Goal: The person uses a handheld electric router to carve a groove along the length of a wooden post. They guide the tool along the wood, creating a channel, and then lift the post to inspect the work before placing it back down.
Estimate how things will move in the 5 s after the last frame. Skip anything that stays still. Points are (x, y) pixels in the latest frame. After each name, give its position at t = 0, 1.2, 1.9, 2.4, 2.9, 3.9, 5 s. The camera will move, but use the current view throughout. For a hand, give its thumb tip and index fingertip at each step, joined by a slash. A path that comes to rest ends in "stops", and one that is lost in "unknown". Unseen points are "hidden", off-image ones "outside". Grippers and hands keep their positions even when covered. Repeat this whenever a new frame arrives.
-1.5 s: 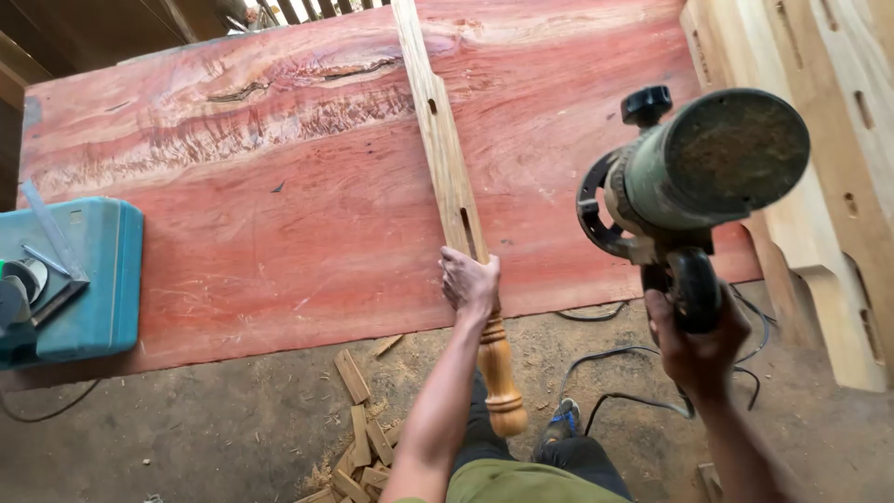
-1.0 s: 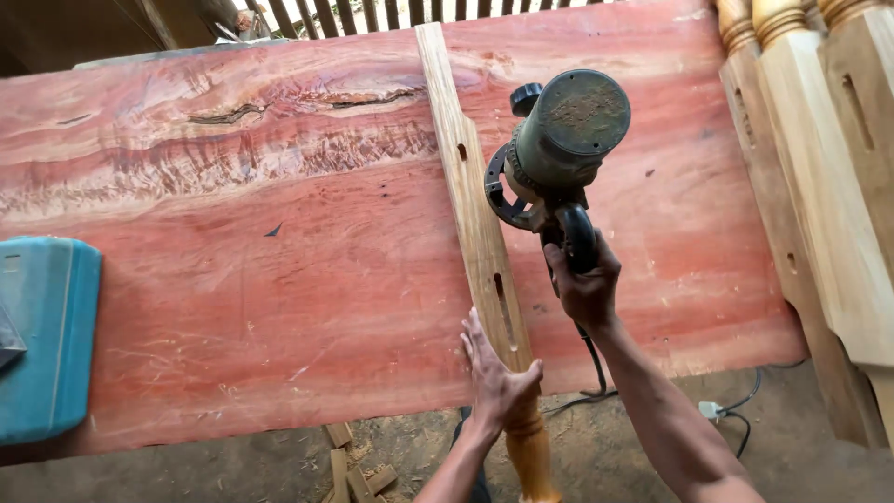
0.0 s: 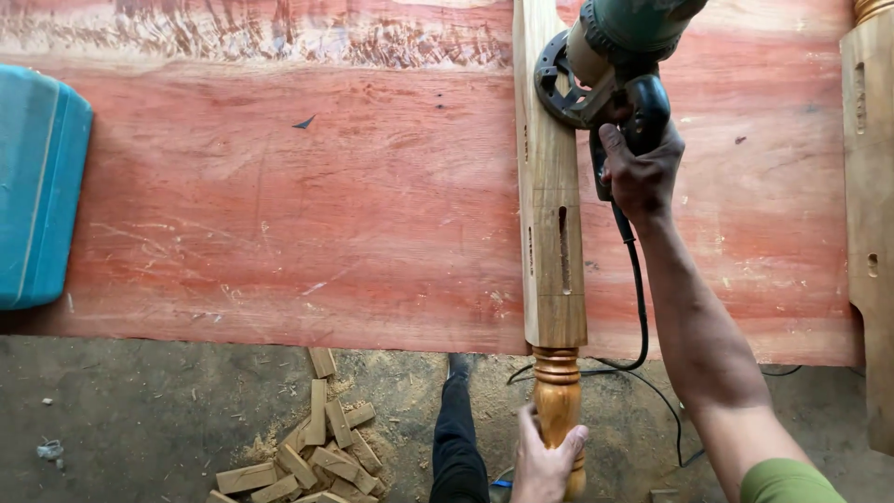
green electric router: (619, 53) (607, 49) (614, 99) (622, 136) (622, 169) (634, 251) (640, 339)
wooden post with turned end: (549, 210) (552, 202) (548, 213) (543, 226) (542, 241) (532, 259) (528, 298)
left hand: (586, 427)/(545, 408) (583, 423)/(555, 418) (568, 424)/(560, 415) (564, 428)/(559, 414) (561, 430)/(560, 421) (556, 418)/(558, 423) (554, 425)/(555, 420)
right hand: (606, 124)/(618, 123) (589, 130)/(603, 130) (592, 192)/(603, 190) (594, 226)/(603, 228) (595, 257)/(603, 260) (601, 326)/(611, 323) (606, 416)/(616, 411)

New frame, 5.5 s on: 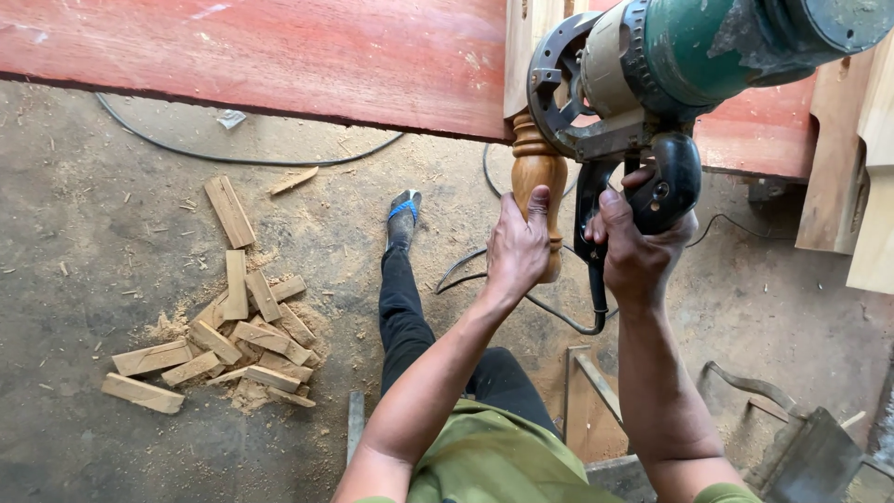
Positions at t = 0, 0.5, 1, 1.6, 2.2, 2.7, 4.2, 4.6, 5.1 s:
green electric router: (670, 77) (666, 93) (665, 93) (666, 63) (670, 22) outside outside outside outside
wooden post with turned end: (520, 49) (519, 56) (517, 55) (515, 40) (517, 22) (520, 7) outside outside outside
left hand: (545, 183)/(530, 205) (541, 183)/(527, 205) (541, 183)/(528, 204) (544, 181)/(528, 203) (545, 178)/(528, 202) (549, 178)/(530, 202) (541, 187)/(523, 206) (542, 186)/(523, 195) (535, 205)/(506, 207)
right hand: (609, 189)/(621, 182) (606, 208)/(618, 200) (607, 208)/(618, 201) (612, 181)/(622, 175) (614, 149)/(623, 143) (619, 118)/(629, 111) (624, 39)/(631, 36) (627, 14)/(635, 8) outside

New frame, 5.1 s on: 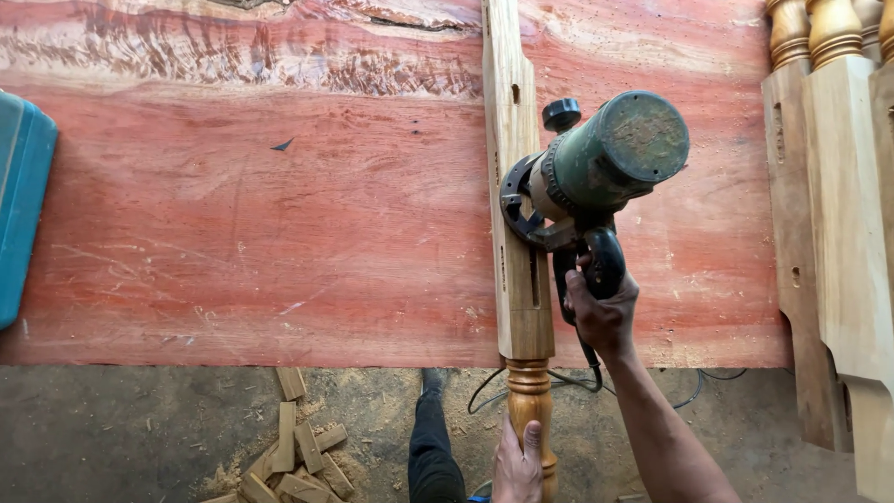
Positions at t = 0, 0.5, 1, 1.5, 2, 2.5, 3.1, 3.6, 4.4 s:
green electric router: (590, 179) (590, 157) (590, 142) (587, 120) (585, 110) (582, 100) (576, 93) (575, 89) (573, 86)
wooden post with turned end: (517, 189) (517, 224) (520, 228) (522, 225) (525, 223) (526, 220) stops
right hand: (571, 271)/(577, 268) (572, 248)/(579, 243) (571, 236)/(579, 231) (569, 216)/(577, 211) (568, 203)/(576, 201) (569, 193)/(575, 192) (566, 180)/(575, 178) (566, 172)/(575, 169) (565, 164)/(576, 161)

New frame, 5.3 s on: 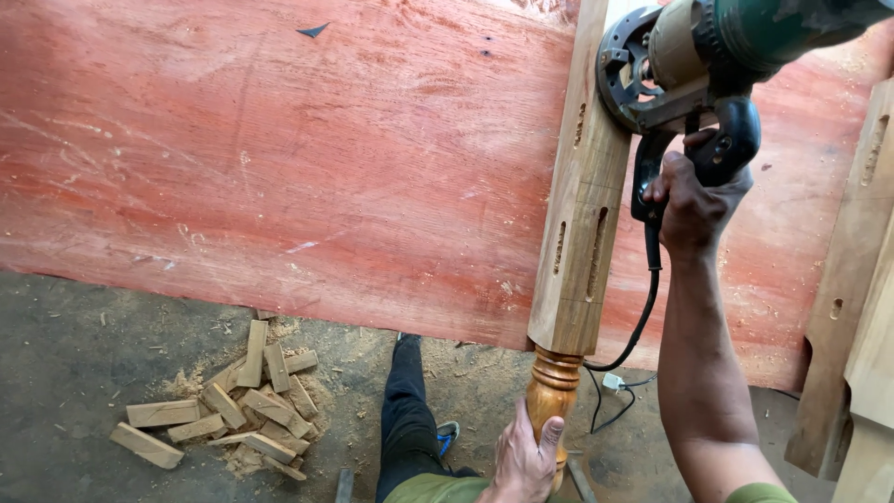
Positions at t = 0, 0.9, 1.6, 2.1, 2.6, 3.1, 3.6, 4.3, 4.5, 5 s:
green electric router: (726, 50) (689, 304) (812, 404) (825, 385) (857, 409) (866, 440) (873, 454) (873, 437) (860, 415) (857, 392)
wooden post with turned end: (585, 189) (591, 199) (593, 183) (550, 175) (610, 217) (586, 207) (596, 214) (575, 199) (565, 166) (527, 134)
left hand: (558, 419)/(534, 402) (543, 437)/(537, 420) (639, 178)/(625, 130) (620, 66)/(615, 71) (587, 366)/(619, 316) (550, 414)/(502, 378) (533, 444)/(517, 416) (570, 296)/(518, 258) (547, 283)/(504, 235) (520, 47)/(525, 55)
right hand: (671, 152)/(691, 145) (642, 391)/(654, 386) (774, 481)/(787, 471) (799, 461)/(806, 449) (829, 467)/(830, 461) (844, 479)/(837, 472) (839, 501)/(833, 492) (857, 483)/(845, 478) (851, 466)/(847, 471) (855, 455)/(844, 450)

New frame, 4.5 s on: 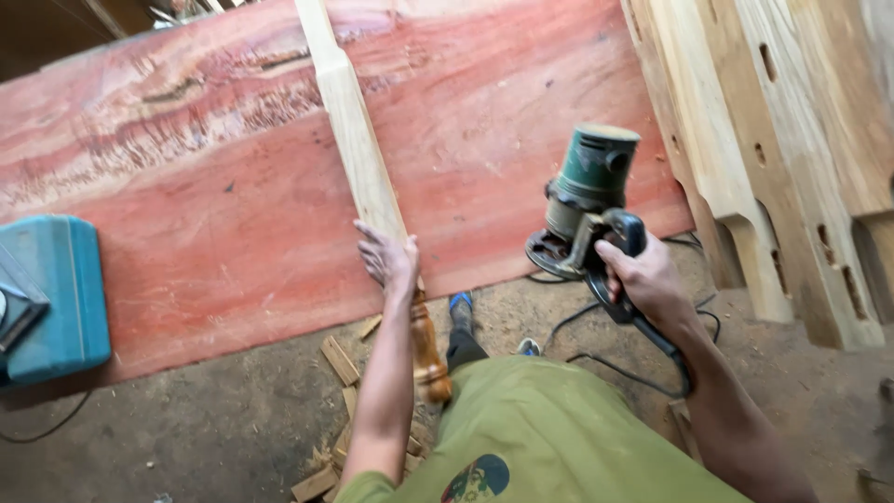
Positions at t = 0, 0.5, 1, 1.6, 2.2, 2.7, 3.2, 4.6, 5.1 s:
green electric router: (587, 207) (597, 192) (597, 191) (591, 192) (603, 191) (592, 188) (583, 191) (424, 6) outside
wooden post with turned end: (365, 168) (370, 160) (368, 169) (336, 183) (267, 162) (222, 126) (398, 141) (439, 186) (451, 176)
left hand: (413, 239)/(355, 225) (331, 119)/(335, 122) (394, 182)/(341, 175) (367, 185)/(314, 194) (286, 197)/(231, 162) (209, 122)/(221, 94) (395, 143)/(415, 136) (473, 321)/(470, 330) (481, 316)/(473, 317)
right hand: (601, 244)/(610, 249) (608, 235)/(612, 237) (610, 226)/(613, 231) (605, 223)/(610, 229) (615, 223)/(622, 228) (607, 221)/(617, 228) (590, 240)/(598, 238) (430, 87)/(435, 81) (399, 35)/(406, 28)

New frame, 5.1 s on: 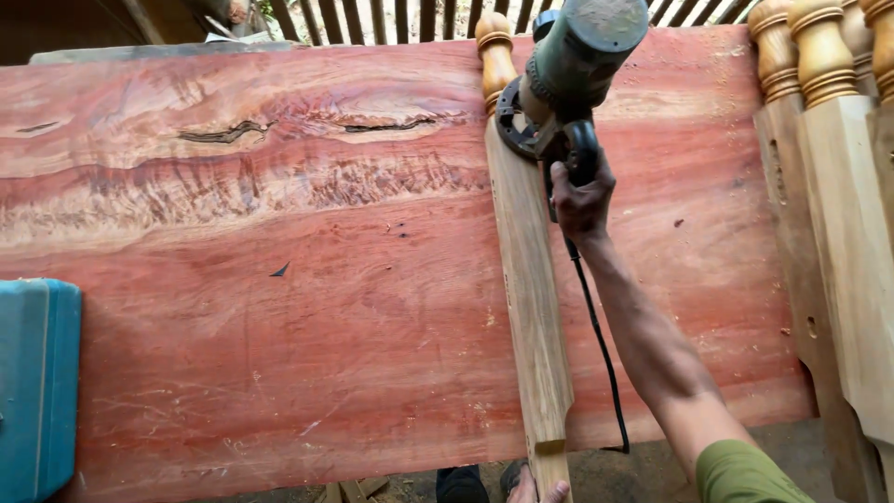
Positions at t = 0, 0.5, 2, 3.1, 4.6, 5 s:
green electric router: (566, 81) (563, 76) (556, 95) (565, 114) (572, 177) (579, 212)
left hand: (564, 480)/(540, 463) (568, 479)/(544, 465) (568, 478)/(544, 468) (568, 480)/(546, 476) (557, 473)/(541, 465) (545, 477)/(543, 476)
right hand: (558, 161)/(567, 155) (561, 157)/(565, 157) (557, 168)/(564, 163) (553, 196)/(559, 193) (559, 266)/(564, 260) (566, 299)/(571, 296)

